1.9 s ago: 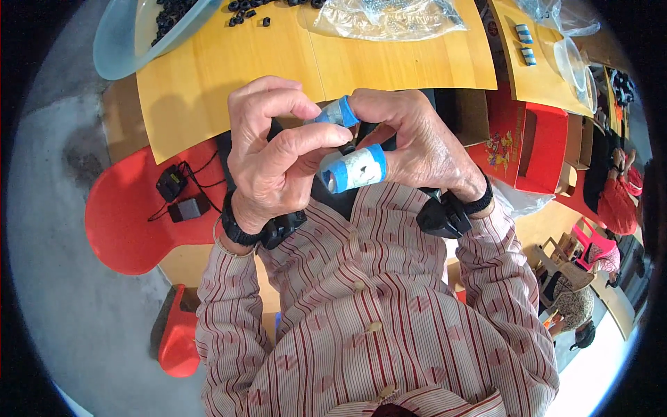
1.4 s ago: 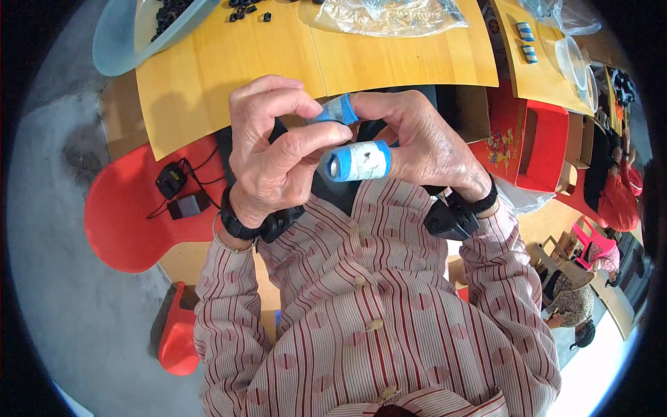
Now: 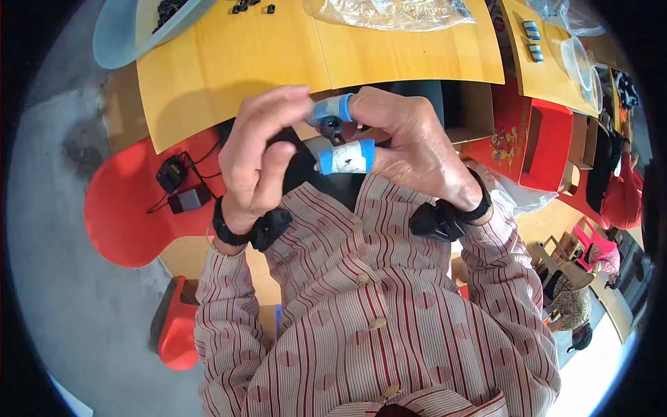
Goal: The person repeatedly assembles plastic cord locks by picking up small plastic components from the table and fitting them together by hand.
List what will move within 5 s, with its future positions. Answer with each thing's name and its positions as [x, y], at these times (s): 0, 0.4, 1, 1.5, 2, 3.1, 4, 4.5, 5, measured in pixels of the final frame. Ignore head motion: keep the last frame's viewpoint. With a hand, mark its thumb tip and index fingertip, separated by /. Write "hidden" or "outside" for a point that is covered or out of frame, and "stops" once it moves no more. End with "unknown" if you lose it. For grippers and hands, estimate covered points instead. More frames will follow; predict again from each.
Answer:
black plastic cord lock: [331, 128] [317, 136] [321, 142] [320, 146] [311, 144] [382, 102] hidden hidden hidden
left hand: [312, 154]/[312, 111] [377, 167]/[330, 94] unknown
right hand: [331, 169]/[323, 123] [328, 171]/[334, 135] [333, 175]/[334, 141] [328, 177]/[330, 143] [319, 161]/[325, 137] [369, 115]/[379, 84] [475, 120]/[482, 108] [482, 119]/[485, 108] [494, 82]/[497, 66]

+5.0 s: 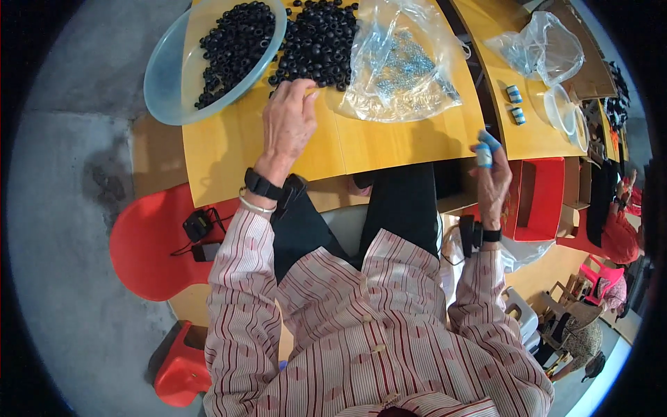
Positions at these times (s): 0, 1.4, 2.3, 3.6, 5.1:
left hand: [313, 98]/[312, 86] [328, 134]/[328, 126] [329, 136]/[325, 123] [325, 134]/[323, 122] [333, 137]/[331, 124]
right hand: [479, 151]/[482, 135] [427, 121]/[428, 105] [403, 113]/[408, 105] [401, 120]/[406, 102] [360, 134]/[345, 105]

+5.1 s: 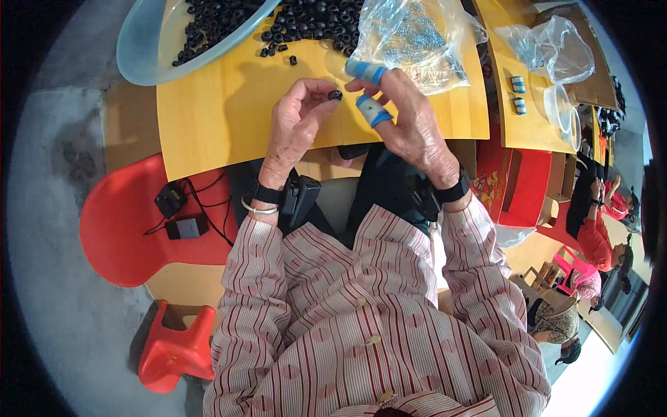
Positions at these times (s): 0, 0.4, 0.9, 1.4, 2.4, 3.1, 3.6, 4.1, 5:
small black cord lock plunger: [335, 95] [333, 98] [277, 88] [282, 88] [285, 88] [312, 107] [350, 135] [368, 168] [375, 180]
round black cord lock housing: hidden hidden hidden hidden [297, 99] [324, 120] [378, 140] [383, 172] [386, 181]
left hand: [333, 102]/[332, 87] [334, 104]/[334, 91] [283, 92]/[274, 82] [287, 92]/[278, 83] [289, 91]/[283, 81] [314, 112]/[307, 100] [350, 142]/[345, 124] [365, 174]/[367, 158] [368, 182]/[373, 170]
right hand: [368, 101]/[357, 67] [355, 107]/[338, 76] [320, 77]/[314, 49] [308, 75]/[303, 50] [312, 111]/[310, 78] [337, 135]/[340, 117] [387, 154]/[393, 134] [404, 185]/[413, 169] [402, 192]/[411, 178]

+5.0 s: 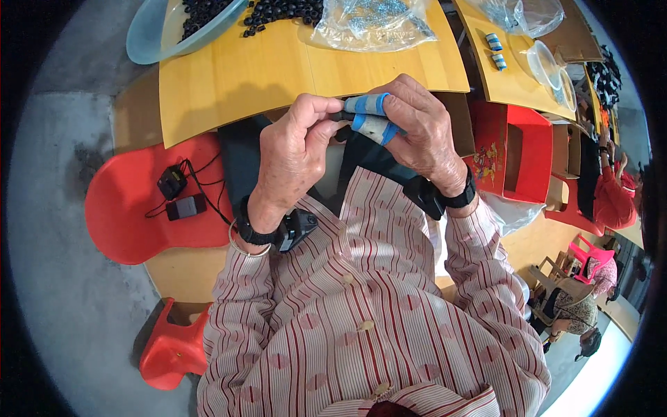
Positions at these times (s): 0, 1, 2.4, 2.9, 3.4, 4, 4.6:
small black cord lock plunger: [337, 116] [336, 132] hidden hidden hidden hidden hidden
round black cord lock housing: [348, 116] [342, 131] hidden hidden [338, 146] hidden hidden
left hand: [331, 120]/[332, 105] [330, 134]/[337, 121] [323, 138]/[335, 127] [324, 139]/[327, 131] [326, 142]/[330, 134] [324, 153]/[337, 147] [324, 157]/[342, 148]
right hand: [367, 128]/[371, 108] [353, 133]/[355, 113] [352, 138]/[352, 123] [344, 140]/[345, 123] [345, 168]/[335, 143] [337, 179]/[321, 150] [334, 180]/[327, 155]

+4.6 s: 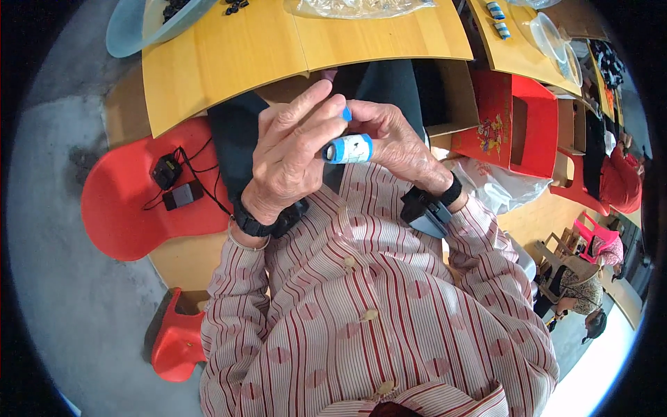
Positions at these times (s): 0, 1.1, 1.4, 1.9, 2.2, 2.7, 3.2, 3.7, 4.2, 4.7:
left hand: [319, 132]/[337, 121] [295, 133]/[286, 112] [319, 142]/[304, 112] [319, 140]/[310, 114] [319, 140]/[312, 114] [322, 142]/[315, 115] [319, 146]/[312, 119] [322, 156]/[308, 110] [342, 182]/[327, 116] [339, 176]/[328, 123]
right hand: [331, 156]/[321, 130] [320, 176]/[317, 133] [321, 176]/[315, 131] [322, 169]/[319, 127] [327, 166]/[321, 128] [332, 165]/[327, 131] [320, 172]/[314, 132] [323, 165]/[312, 127] [325, 172]/[320, 137] [325, 172]/[319, 141]

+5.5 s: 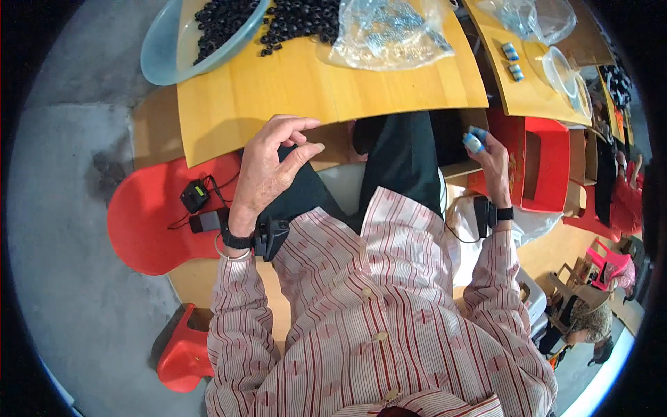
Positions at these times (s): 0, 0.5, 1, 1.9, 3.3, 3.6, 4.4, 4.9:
left hand: [316, 148]/[314, 123] [273, 85]/[271, 78] [265, 59]/[268, 33] [265, 58]/[271, 36] [327, 93]/[326, 80] stops
right hand: [469, 141]/[470, 129] [466, 149]/[470, 134] [459, 150]/[458, 135] [432, 76]/[424, 58] [399, 66]/[398, 52] [390, 63]/[387, 44] [396, 63]/[399, 43] [379, 71]/[379, 48]

